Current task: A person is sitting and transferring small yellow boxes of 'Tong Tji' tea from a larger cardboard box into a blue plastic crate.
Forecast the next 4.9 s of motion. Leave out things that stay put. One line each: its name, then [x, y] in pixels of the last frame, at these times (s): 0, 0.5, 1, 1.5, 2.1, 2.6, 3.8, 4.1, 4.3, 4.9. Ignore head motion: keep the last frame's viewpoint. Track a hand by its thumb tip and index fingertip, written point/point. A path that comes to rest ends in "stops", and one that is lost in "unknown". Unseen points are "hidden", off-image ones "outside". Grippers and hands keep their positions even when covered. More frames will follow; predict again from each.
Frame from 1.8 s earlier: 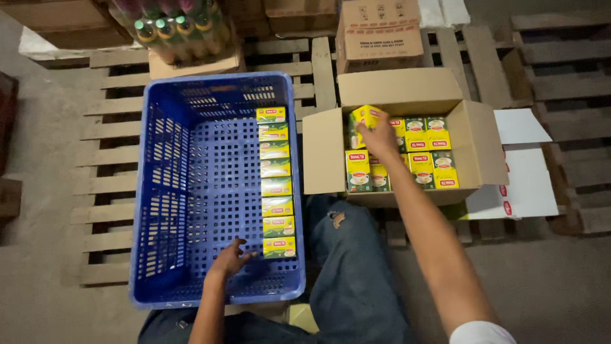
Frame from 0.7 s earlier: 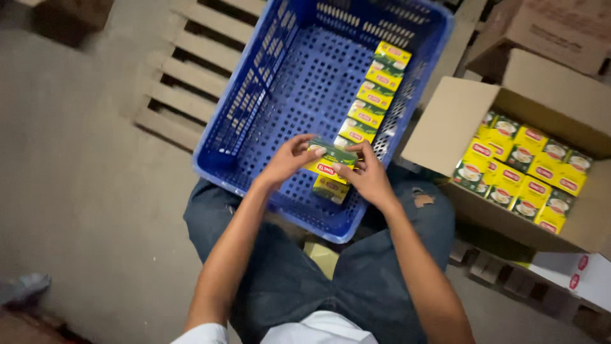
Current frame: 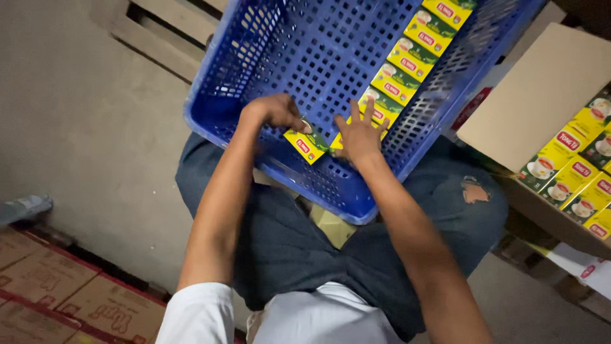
yellow Tong Tji tea box: [306, 142] [304, 149] [312, 154] [311, 155] [324, 162] [338, 168] [337, 171] [343, 173] stops
left hand: [306, 132]/[297, 128] [301, 139]/[293, 133] [304, 154]/[294, 147] [300, 150]/[295, 142] [313, 157]/[307, 139] [327, 159]/[323, 146] [335, 161]/[327, 141] [367, 132]/[350, 113] [362, 151]/[351, 105] [387, 138]/[398, 112]
right hand: [338, 150]/[337, 121] [339, 159]/[342, 120] [342, 152]/[340, 120] [346, 151]/[342, 120] [346, 149]/[345, 120] [356, 145]/[349, 120] [378, 122]/[377, 94] [430, 142]/[431, 125] [471, 138]/[469, 127] [493, 135]/[487, 125]

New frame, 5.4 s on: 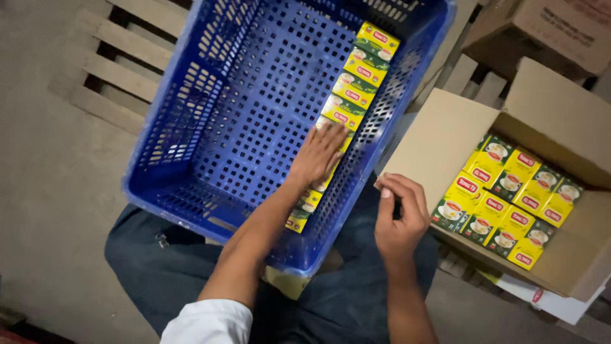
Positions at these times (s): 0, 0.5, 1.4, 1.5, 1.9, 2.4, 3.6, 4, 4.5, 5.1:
left hand: [344, 154]/[350, 130] [352, 126]/[358, 103] [386, 76]/[394, 49] [386, 76]/[395, 49] [379, 44]/[365, 32] [373, 49]/[354, 22] [334, 175]/[339, 152] [327, 187]/[338, 164] [292, 213]/[321, 182] [368, 227]/[351, 192]
right hand: [390, 185]/[383, 179] [389, 187]/[379, 182] [387, 192]/[379, 185] [387, 192]/[378, 187] [389, 192]/[379, 187] [384, 194]/[377, 186] [384, 193]/[375, 187] [380, 193]/[374, 184] [376, 193]/[370, 181] [521, 238]/[525, 223]

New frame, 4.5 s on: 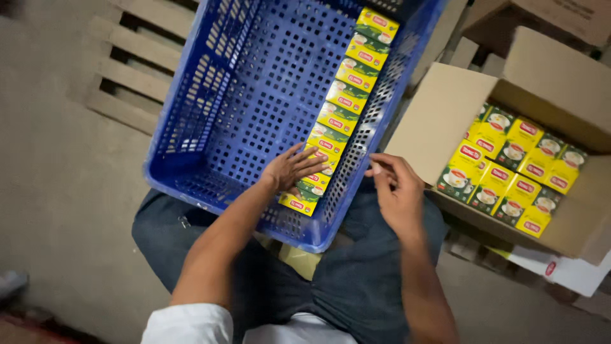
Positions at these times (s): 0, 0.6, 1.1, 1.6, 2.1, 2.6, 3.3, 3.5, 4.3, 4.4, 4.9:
yellow Tong Tji tea box: [461, 169] [461, 169] [464, 166] [493, 190] [409, 184] [351, 123] [361, 21] [367, 16] [385, 17] stops
left hand: [300, 200]/[327, 167] [373, 201]/[355, 171] [361, 200]/[353, 172] [364, 204]/[352, 175] [339, 196]/[336, 159] [341, 127]/[330, 90] [351, 12]/[344, 8] [358, 5]/[346, 2] [384, 35]/outside [380, 29]/[376, 5] [379, 35]/[362, 1]
right hand: [378, 167]/[372, 156] [520, 202]/[523, 187] [468, 145]/[483, 148] [512, 200]/[570, 181] [442, 177]/[455, 164] [375, 116]/[380, 102] [352, 138]/[353, 127] [360, 136]/[359, 124] [353, 137]/[347, 124] [355, 136]/[350, 124] [359, 135]/[353, 124]

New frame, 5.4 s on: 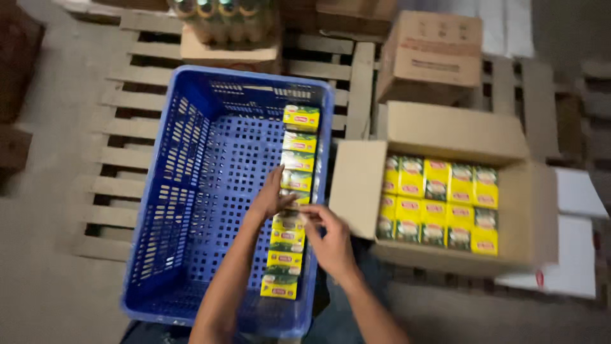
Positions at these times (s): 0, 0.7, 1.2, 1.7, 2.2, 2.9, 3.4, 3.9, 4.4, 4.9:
yellow Tong Tji tea box: [459, 226] [459, 226] [459, 226] [459, 226] [459, 226] [458, 227] [470, 227] [454, 197] [300, 211] [273, 172]
left hand: [297, 196]/[284, 164] [285, 268]/[280, 245] [282, 263]/[277, 244] [284, 264]/[279, 247] [283, 265]/[277, 246] [285, 266]/[279, 246] [283, 266]/[278, 248] [287, 264]/[282, 244] [275, 219]/[273, 195] [263, 171]/[251, 160]
right hand: [305, 219]/[299, 207] [473, 213]/[462, 196] [449, 218]/[468, 206] [455, 216]/[483, 208] [444, 216]/[483, 203] [442, 214]/[482, 200] [460, 207]/[486, 202] [475, 200]/[494, 202] [315, 217]/[324, 190] [331, 170]/[336, 161]

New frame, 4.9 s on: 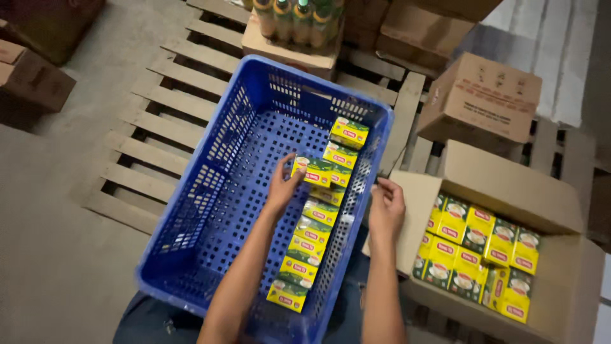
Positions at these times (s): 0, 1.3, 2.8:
yellow Tong Tji tea box: [313, 172] [346, 145] [346, 147]
left hand: [304, 169]/[294, 154] [341, 138]/[332, 134] [340, 163]/[336, 124]

